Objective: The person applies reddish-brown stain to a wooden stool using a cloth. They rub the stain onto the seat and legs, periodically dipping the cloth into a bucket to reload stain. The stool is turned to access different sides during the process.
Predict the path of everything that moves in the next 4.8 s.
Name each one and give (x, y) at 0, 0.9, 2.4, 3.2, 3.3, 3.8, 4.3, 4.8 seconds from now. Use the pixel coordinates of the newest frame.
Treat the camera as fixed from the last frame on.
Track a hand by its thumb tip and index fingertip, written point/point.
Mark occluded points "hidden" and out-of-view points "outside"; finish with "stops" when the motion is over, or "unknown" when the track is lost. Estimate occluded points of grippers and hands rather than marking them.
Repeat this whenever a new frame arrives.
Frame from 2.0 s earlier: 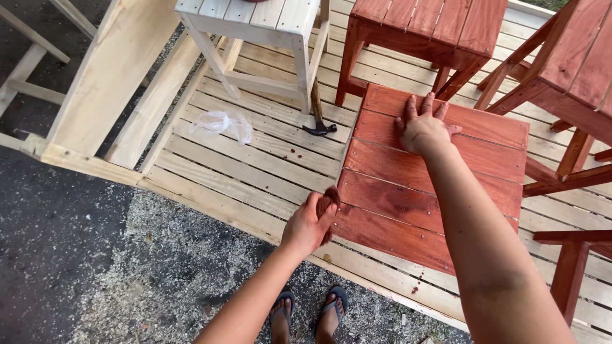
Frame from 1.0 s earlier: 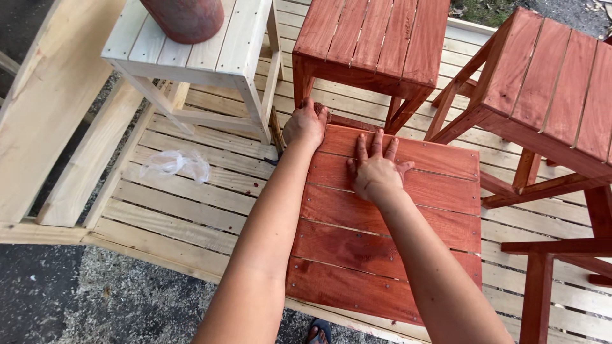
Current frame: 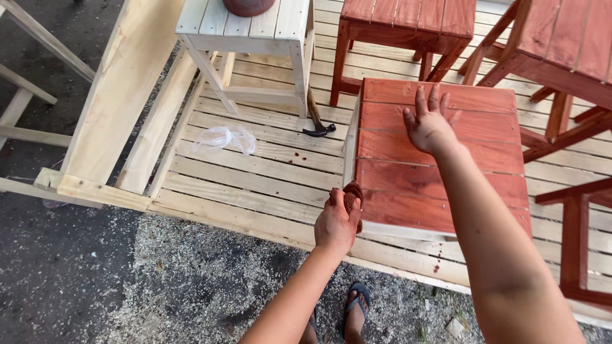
stain-soaked cloth: (353, 199) (484, 263) (540, 260) (379, 241) (414, 243) (487, 251) (402, 239) (450, 229)
left hand: (358, 200)/(342, 195) (356, 189)/(351, 175) (350, 174)/(365, 196) (348, 171)/(361, 196) (348, 170)/(359, 196) (350, 170)/(361, 187) (347, 165)/(364, 190) (347, 168)/(366, 194)
right hand: (405, 111)/(422, 86) (527, 252)/(507, 239) (559, 245)/(558, 260) (365, 232)/(377, 220) (406, 235)/(413, 226) (490, 236)/(492, 246) (398, 229)/(404, 231) (438, 216)/(442, 211)

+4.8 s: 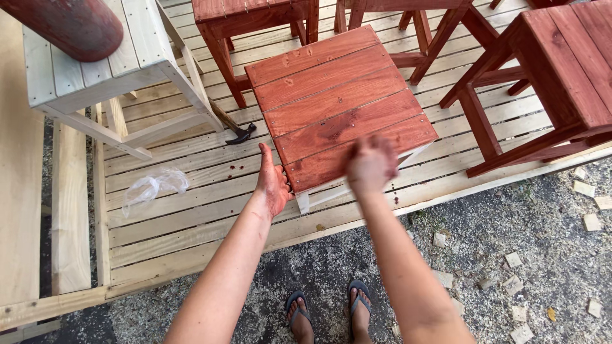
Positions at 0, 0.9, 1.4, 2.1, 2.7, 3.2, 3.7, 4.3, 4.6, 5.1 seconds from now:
stain-soaked cloth: (368, 153) (325, 149) (414, 106) (303, 167) (413, 117) (285, 167) (374, 144) (360, 138) (339, 159) (418, 129)
left hand: (260, 144)/(294, 161) (230, 142)/(241, 147) (240, 141)/(250, 141) (253, 163)/(282, 159) (269, 154)/(288, 151) (276, 149)/(295, 149) (271, 157)/(287, 151) (271, 149)/(288, 145) (270, 145)/(288, 138) (267, 149)/(281, 142)
right hand: (354, 147)/(356, 142) (316, 148)/(324, 135) (399, 101)/(417, 91) (291, 172)/(296, 157) (401, 118)/(416, 113) (264, 176)/(280, 166) (365, 142)/(366, 136) (345, 150)/(360, 118) (292, 175)/(297, 157) (400, 125)/(411, 117)

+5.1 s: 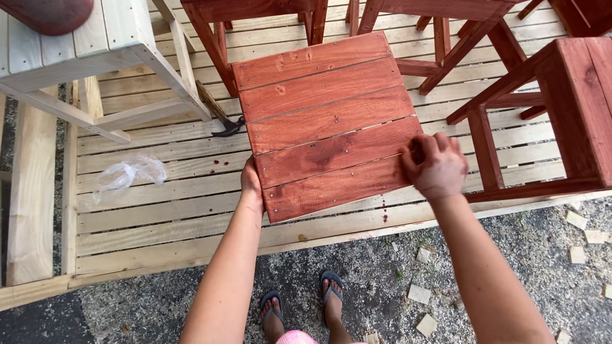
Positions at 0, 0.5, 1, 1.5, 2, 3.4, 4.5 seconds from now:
stain-soaked cloth: (421, 156) (291, 206) (396, 159) (280, 146) (374, 128) (376, 67) (378, 90)
left hand: (255, 152)/(272, 145) (258, 152)/(275, 146) (256, 154)/(273, 147) (246, 133)/(270, 133) (245, 125)/(263, 125) (209, 70)/(231, 79) (209, 107)/(238, 120)
right hand: (402, 149)/(415, 141) (258, 199)/(264, 189) (383, 151)/(393, 146) (258, 153)/(265, 131) (363, 125)/(367, 115) (366, 67)/(376, 55) (365, 104)/(367, 90)

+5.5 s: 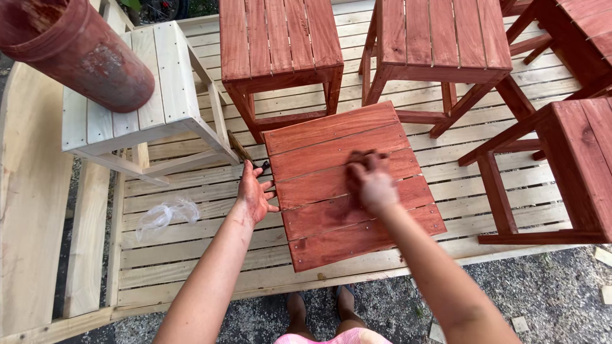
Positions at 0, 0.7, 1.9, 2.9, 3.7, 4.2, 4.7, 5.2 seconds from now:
stain-soaked cloth: (360, 170) (308, 200) (334, 127) (115, 34) (184, 110) (186, 115) (189, 118) (154, 87)
reddish plastic stain bucket: (81, 53) (81, 53) (81, 53) (85, 43) (110, 82) (110, 80) (114, 85) (83, 55)
left hand: (246, 161)/(260, 169) (250, 160)/(262, 170) (201, 113)/(197, 118) (79, 72)/(51, 41) (113, 118)/(80, 70) (115, 115)/(86, 61) (112, 111)/(85, 57) (81, 86)/(59, 42)
right hand: (358, 179)/(350, 167) (294, 217)/(287, 204) (328, 99)/(329, 87) (128, 18)/outside (164, 92)/(169, 85) (164, 109)/(163, 103) (176, 103)/(166, 98) (157, 67)/(150, 62)

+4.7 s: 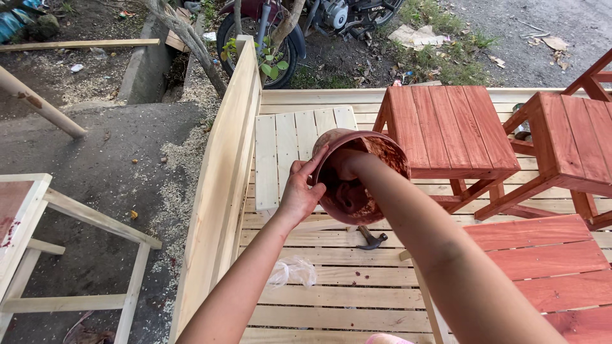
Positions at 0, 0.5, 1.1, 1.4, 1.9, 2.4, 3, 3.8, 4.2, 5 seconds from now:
stain-soaked cloth: (348, 191) (344, 166) (347, 182) (343, 184) (340, 191) (353, 185) (346, 160) (327, 121) (319, 96) (317, 130)
reddish plastic stain bucket: (361, 176) (343, 147) (356, 170) (364, 174) (365, 178) (368, 182) (352, 146) (322, 139) (323, 141) (314, 142)
left hand: (321, 187)/(326, 144) (311, 166)/(302, 127) (316, 187)/(315, 145) (325, 192)/(328, 145) (322, 194)/(330, 147) (326, 191)/(334, 148) (321, 155)/(315, 118) (297, 134)/(276, 118) (323, 127)/(305, 88) (312, 124)/(303, 98)
right hand: (342, 177)/(327, 170) (356, 151)/(344, 144) (342, 168)/(345, 167) (326, 161)/(330, 157) (317, 174)/(319, 167) (332, 167)/(334, 162) (347, 143)/(347, 138) (329, 99)/(339, 91) (318, 66)/(330, 62) (311, 92)/(295, 108)

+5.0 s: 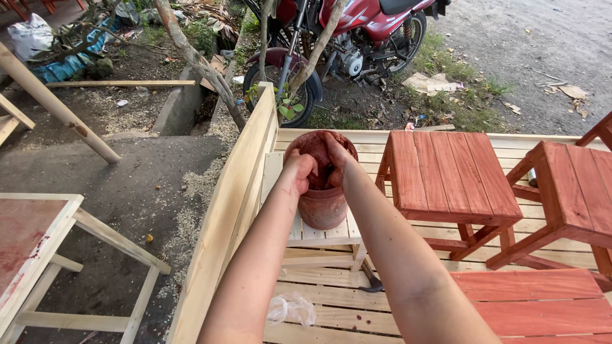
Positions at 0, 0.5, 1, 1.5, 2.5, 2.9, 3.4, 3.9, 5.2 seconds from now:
stain-soaked cloth: (322, 170) (319, 164) (320, 168) (323, 166) (318, 162) (321, 166) (322, 169) (316, 162) (319, 156)
left hand: (317, 165)/(311, 141) (313, 134)/(307, 145) (311, 138)/(302, 143) (309, 141)/(304, 144) (315, 132)/(313, 138) (314, 139)/(307, 142) (313, 142)/(302, 145) (299, 134)/(302, 139) (311, 138)/(326, 136)
right hand: (318, 136)/(302, 150) (320, 134)/(319, 147) (318, 135)/(320, 148) (324, 128)/(307, 141) (319, 134)/(320, 147) (318, 134)/(314, 145) (312, 137)/(311, 148) (308, 135)/(312, 142) (309, 127)/(323, 129)

